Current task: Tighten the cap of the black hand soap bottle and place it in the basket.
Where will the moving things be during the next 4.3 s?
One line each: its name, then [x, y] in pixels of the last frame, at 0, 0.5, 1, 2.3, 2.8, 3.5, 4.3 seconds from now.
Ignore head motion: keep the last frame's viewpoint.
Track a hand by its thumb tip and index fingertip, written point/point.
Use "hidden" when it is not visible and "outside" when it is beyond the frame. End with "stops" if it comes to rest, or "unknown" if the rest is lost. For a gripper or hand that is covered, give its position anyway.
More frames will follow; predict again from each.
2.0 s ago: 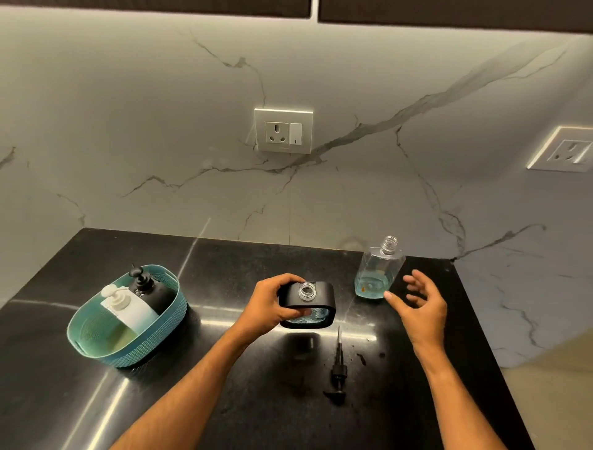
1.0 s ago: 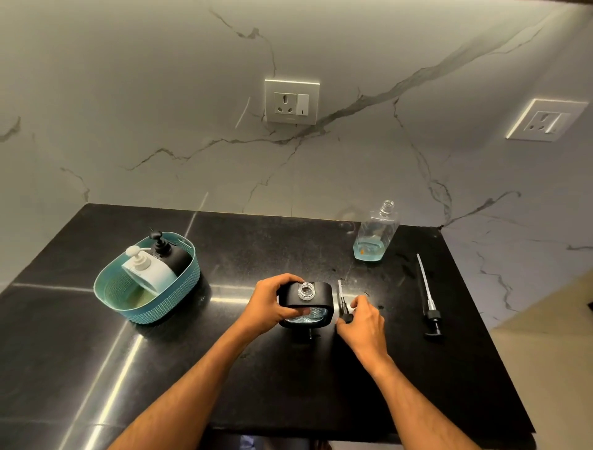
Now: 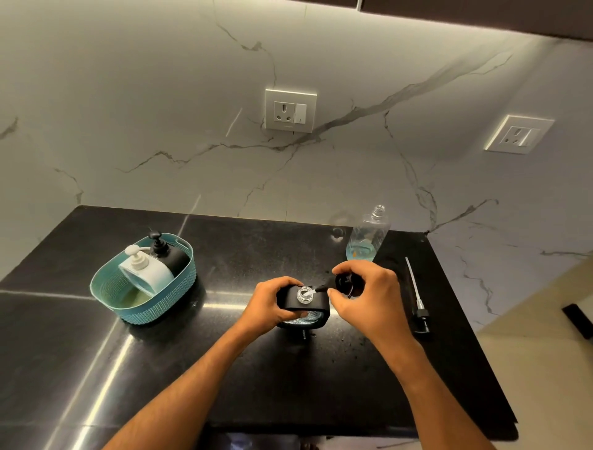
black soap bottle: [305, 307] [307, 310] [307, 309] [304, 290] [302, 288] [303, 286] [301, 283]
black pump cap with short tube: [343, 283] [321, 289] [318, 286] [315, 268] [312, 266] stops
left hand: [305, 314]/[303, 288] [319, 315]/[315, 288] [319, 312]/[313, 286] [313, 292]/[310, 269] [312, 292]/[309, 268] [311, 292]/[309, 268] [308, 288]/[309, 265]
right hand: [330, 292]/[334, 273] [313, 302]/[319, 280] [311, 302]/[321, 265] [300, 281]/[319, 239] [301, 279]/[313, 239] [303, 279]/[310, 240] [299, 273]/[321, 246]

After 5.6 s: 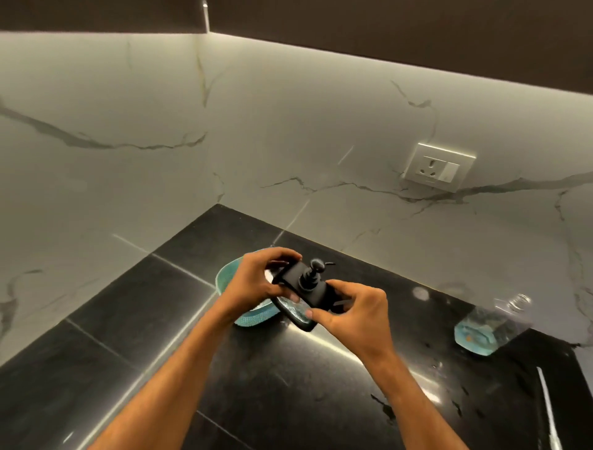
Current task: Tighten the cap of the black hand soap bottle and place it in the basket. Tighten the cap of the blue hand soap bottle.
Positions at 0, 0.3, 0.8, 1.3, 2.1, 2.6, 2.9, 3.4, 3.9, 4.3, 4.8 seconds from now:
black soap bottle: [302, 296] [256, 274] [244, 283] [248, 295] [248, 295] [248, 295] [248, 294] [239, 293] stops
black pump cap with short tube: [313, 274] [260, 251] [242, 260] [246, 275] stops
black pump cap with long tube: [554, 440] [554, 440] [554, 440] [554, 440] [554, 440] [554, 440] [554, 440] [554, 440] [554, 440] [554, 440] outside
left hand: [297, 296]/[298, 255] [243, 272]/[242, 238] [230, 283]/[229, 253] [237, 292]/[236, 266] [240, 296]/[243, 273] [240, 294]/[237, 269] [239, 295]/[230, 271] [292, 315]/[286, 291] [432, 336]/[424, 309] [505, 348]/[493, 316] [511, 339]/[484, 297]
right hand: [308, 315]/[317, 288] [252, 285]/[263, 264] [233, 288]/[245, 271] [236, 303]/[253, 291] [242, 304]/[251, 293] [241, 304]/[253, 291] [246, 304]/[255, 291] [306, 309]/[312, 292] [439, 338]/[453, 322] [524, 394]/[540, 382] [547, 448]/[580, 447]

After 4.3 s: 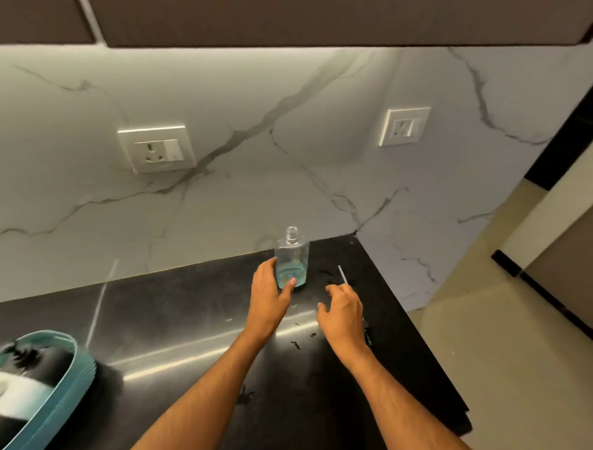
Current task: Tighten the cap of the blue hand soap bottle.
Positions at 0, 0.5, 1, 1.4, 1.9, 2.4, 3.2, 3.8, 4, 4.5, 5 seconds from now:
clear bottle of blue soap: [292, 260] [291, 259] [291, 260] [291, 260] [292, 262] [277, 267] [274, 274] [266, 290] [265, 293] [270, 294] [272, 299]
black pump cap with long tube: [365, 327] [363, 324] [361, 325] [361, 320] [366, 274] [343, 234] [299, 232] [269, 251] [264, 255] [270, 255] [271, 257]
left hand: [294, 280]/[278, 259] [303, 265]/[275, 243] [301, 262]/[282, 244] [300, 262]/[282, 245] [300, 267]/[284, 246] [284, 275]/[268, 254] [281, 285]/[263, 258] [275, 297]/[257, 268] [272, 300]/[254, 270] [278, 302]/[259, 271] [281, 303]/[261, 274]
right hand: [321, 304]/[327, 286] [352, 327]/[367, 309] [354, 328]/[365, 314] [354, 324]/[362, 312] [357, 275]/[367, 265] [333, 236]/[349, 226] [292, 235]/[302, 225] [256, 260]/[270, 251] [249, 271]/[269, 243] [253, 274]/[270, 249] [256, 276]/[275, 246]

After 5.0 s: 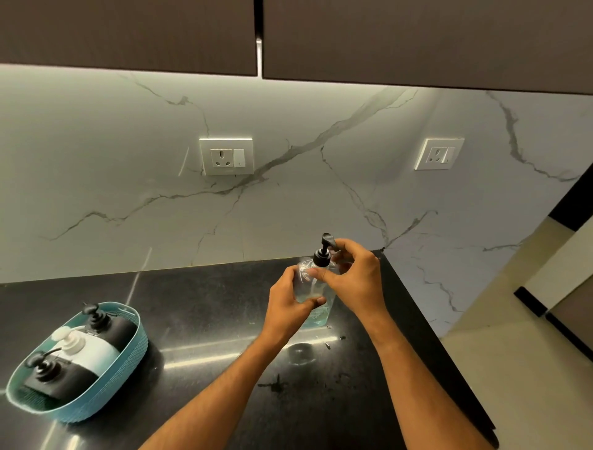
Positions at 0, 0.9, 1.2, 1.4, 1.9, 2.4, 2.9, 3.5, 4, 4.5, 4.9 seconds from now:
clear bottle of blue soap: [314, 294] [321, 298] [322, 299] [322, 299] [325, 297] [328, 290] [331, 285] [332, 283] [331, 289] [332, 281] [331, 267]
black pump cap with long tube: [323, 253] [332, 258] [334, 259] [332, 257] [336, 255] [338, 248] [340, 244] [343, 243] [339, 248] [342, 239] [340, 229]
left hand: [326, 297]/[309, 269] [333, 303]/[316, 272] [335, 304]/[318, 274] [334, 304]/[316, 273] [336, 300]/[319, 270] [339, 293]/[323, 264] [342, 288]/[325, 262] [342, 286]/[328, 260] [342, 292]/[325, 264] [342, 283]/[327, 259] [341, 270]/[325, 248]
right hand: [310, 267]/[328, 244] [316, 273]/[333, 251] [317, 275]/[336, 256] [322, 272]/[331, 252] [320, 268]/[336, 254] [320, 260]/[339, 243] [329, 257]/[339, 241] [326, 255]/[345, 241] [327, 259]/[338, 247] [332, 249]/[337, 237] [342, 225]/[337, 229]

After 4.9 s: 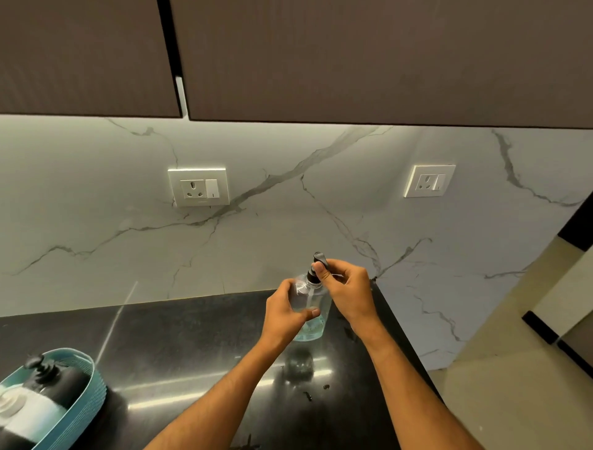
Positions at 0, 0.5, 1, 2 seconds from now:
clear bottle of blue soap: [309, 308] [306, 287] [308, 281] [307, 279]
black pump cap with long tube: [316, 270] [310, 254] [312, 247] [309, 245]
left hand: [320, 312]/[304, 287] [314, 292]/[300, 270] [315, 285]/[303, 264] [314, 283]/[301, 264]
right hand: [316, 266]/[314, 269] [315, 247]/[309, 249] [318, 238]/[310, 241] [316, 236]/[308, 236]

